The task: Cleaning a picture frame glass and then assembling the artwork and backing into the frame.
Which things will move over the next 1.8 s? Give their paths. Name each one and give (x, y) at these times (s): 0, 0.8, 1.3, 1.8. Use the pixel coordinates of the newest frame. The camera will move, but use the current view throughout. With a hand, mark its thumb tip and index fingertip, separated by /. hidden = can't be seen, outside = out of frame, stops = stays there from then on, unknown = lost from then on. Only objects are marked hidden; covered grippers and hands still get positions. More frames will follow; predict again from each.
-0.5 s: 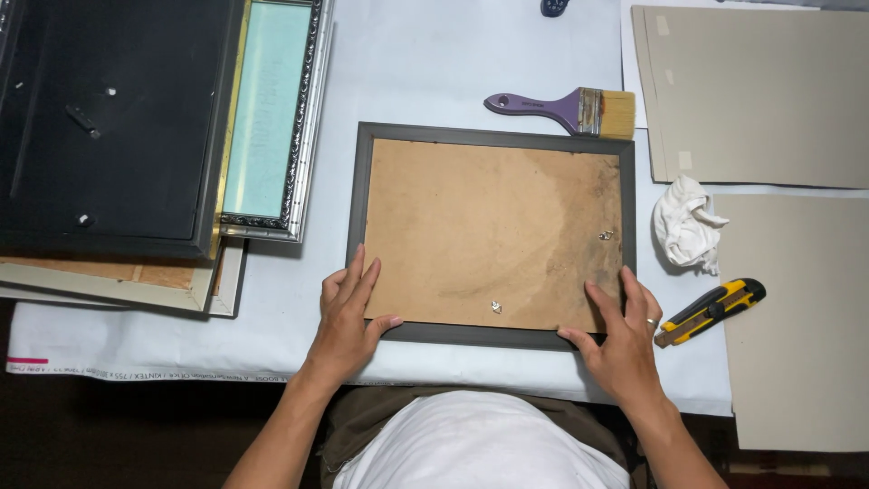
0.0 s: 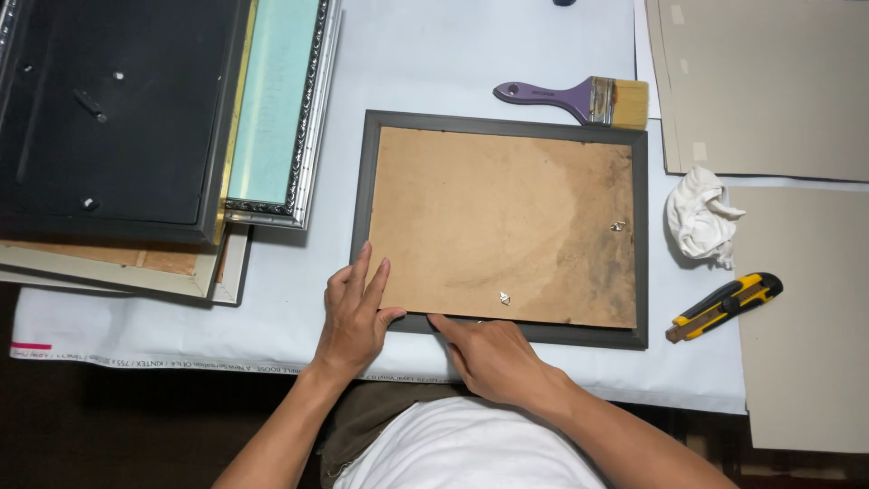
left hand: (401, 307)/(388, 259) (404, 308)/(385, 256) (558, 319)/(575, 273) (567, 329)/(585, 278)
right hand: (456, 348)/(437, 315) (453, 359)/(426, 327) (609, 349)/(602, 327) (608, 346)/(605, 319)

